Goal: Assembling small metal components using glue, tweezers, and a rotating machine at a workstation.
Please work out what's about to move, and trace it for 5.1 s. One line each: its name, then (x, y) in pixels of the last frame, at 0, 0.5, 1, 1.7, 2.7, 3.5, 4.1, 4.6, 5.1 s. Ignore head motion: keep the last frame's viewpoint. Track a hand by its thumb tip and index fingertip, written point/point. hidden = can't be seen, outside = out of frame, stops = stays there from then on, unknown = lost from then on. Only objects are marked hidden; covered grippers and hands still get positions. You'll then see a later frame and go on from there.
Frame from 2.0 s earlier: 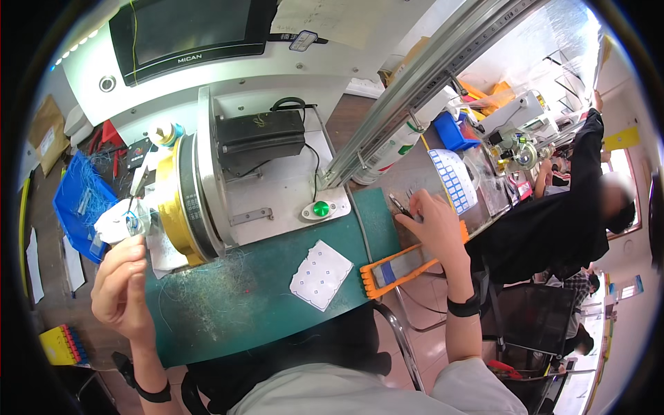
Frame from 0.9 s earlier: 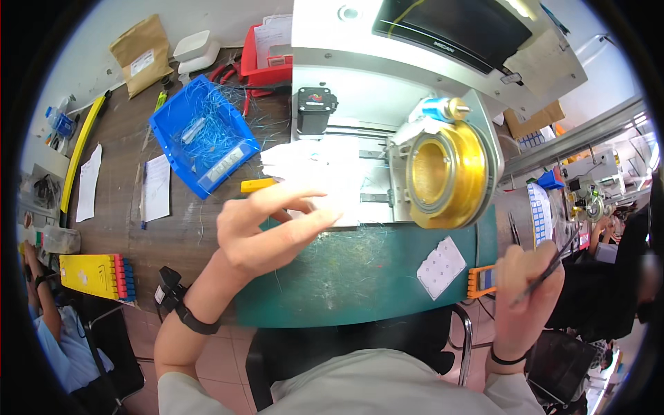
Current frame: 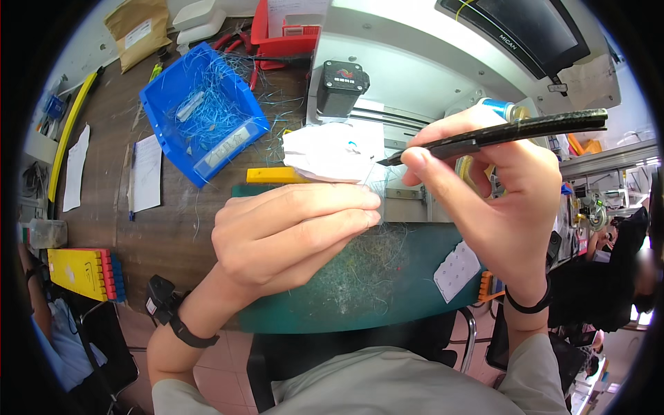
black utility knife: (498, 135) (514, 128) (490, 124) (574, 247) (491, 228) (472, 226) (481, 303) (510, 235) (510, 235)
left hand: (354, 223)/(370, 211) (351, 225)/(362, 214) (357, 225)/(373, 218) (136, 75)/(131, 37) (356, 127)/(353, 118) (366, 122)/(362, 116) (302, 67)/(302, 13) (329, 87)/(340, 30) (335, 96)/(336, 36)
right hand: (424, 152)/(422, 143) (440, 143)/(440, 136) (413, 149)/(412, 138) (527, 253)/(532, 238) (442, 198)/(454, 172) (422, 189)/(424, 167) (458, 277)/(465, 272) (465, 273)/(462, 251) (360, 157)/(362, 144)

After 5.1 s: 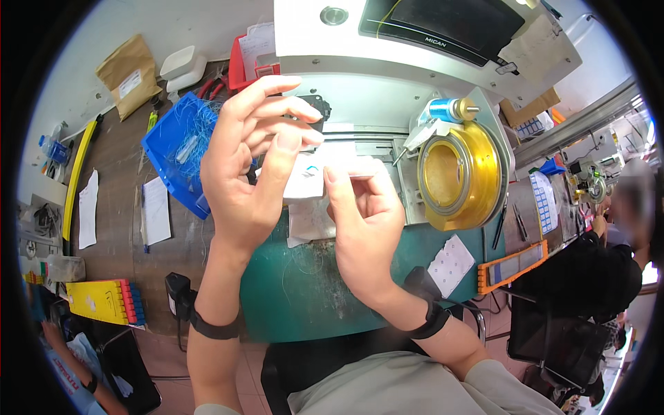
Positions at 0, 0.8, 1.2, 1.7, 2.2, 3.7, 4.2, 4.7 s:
left hand: (291, 131)/(286, 81) (421, 182)/(427, 171) (425, 179)/(426, 175) (423, 183)/(426, 179) (505, 141)/(532, 102) (532, 326)/(539, 320) (509, 324)/(519, 311) (483, 336)/(521, 292)
right hand: (327, 176)/(329, 164) (326, 173)/(335, 158) (338, 221)/(343, 194) (541, 165)/(549, 147) (542, 166)/(546, 147) (517, 307)/(548, 310) (507, 312)/(525, 318) (632, 330)/(633, 327)

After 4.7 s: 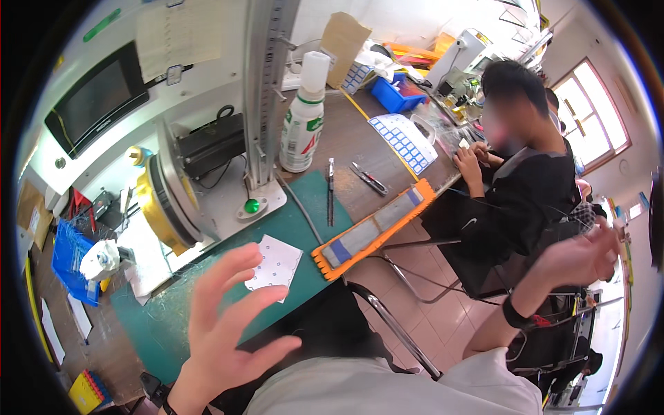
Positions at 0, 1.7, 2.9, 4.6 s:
left hand: (299, 339)/(284, 285) (344, 271)/(353, 227) (346, 282)/(349, 228) (153, 343)/(148, 341)
right hand: (594, 219)/(593, 214) (410, 232)/(412, 229) (410, 271)/(413, 274) (253, 263)/(252, 254)

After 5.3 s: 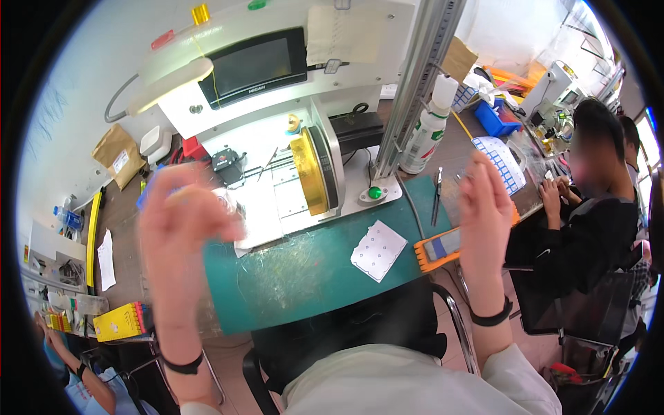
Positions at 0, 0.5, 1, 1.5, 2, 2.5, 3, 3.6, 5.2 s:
left hand: (188, 203)/(189, 188) (446, 79)/(442, 69) (446, 72)/(435, 67) (452, 75)/(441, 73) (336, 195)/(346, 166) (284, 308)/(281, 300) (123, 276)/(177, 189) (218, 189)/(236, 173) (167, 264)/(192, 235)
right hand: (479, 173)/(472, 150) (430, 112)/(426, 100) (419, 124)/(420, 105) (419, 123)/(419, 104) (411, 137)/(411, 121) (423, 143)/(395, 127) (390, 164)/(390, 158) (368, 160)/(360, 159) (252, 211)/(233, 202)

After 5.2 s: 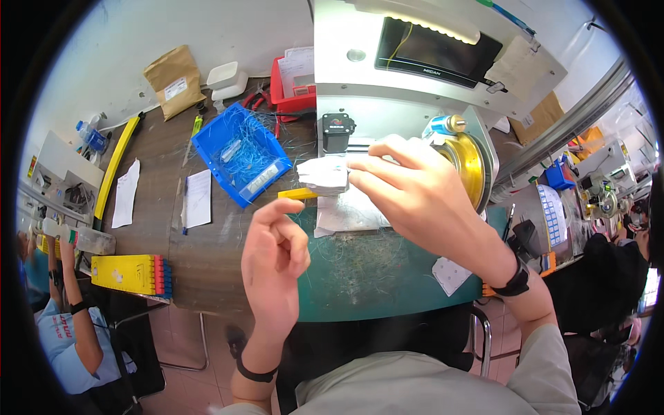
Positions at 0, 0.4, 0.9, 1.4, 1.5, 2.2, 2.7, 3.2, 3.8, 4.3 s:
left hand: (261, 227)/(299, 199) (328, 164)/(339, 159) (371, 183)/(368, 176) (404, 161)/(404, 159) (418, 173)/(415, 166) (371, 196)/(385, 190) (364, 213)/(377, 203) (338, 219)/(347, 208) (342, 210)/(346, 204) (342, 210)/(349, 201)
right hand: (380, 195)/(367, 179) (400, 203)/(389, 188) (384, 213)/(364, 207) (392, 180)/(382, 174) (396, 178)/(387, 171) (410, 194)/(389, 202) (425, 267)/(422, 261) (470, 224)/(469, 238) (466, 238)/(460, 241) (463, 244)/(462, 248)

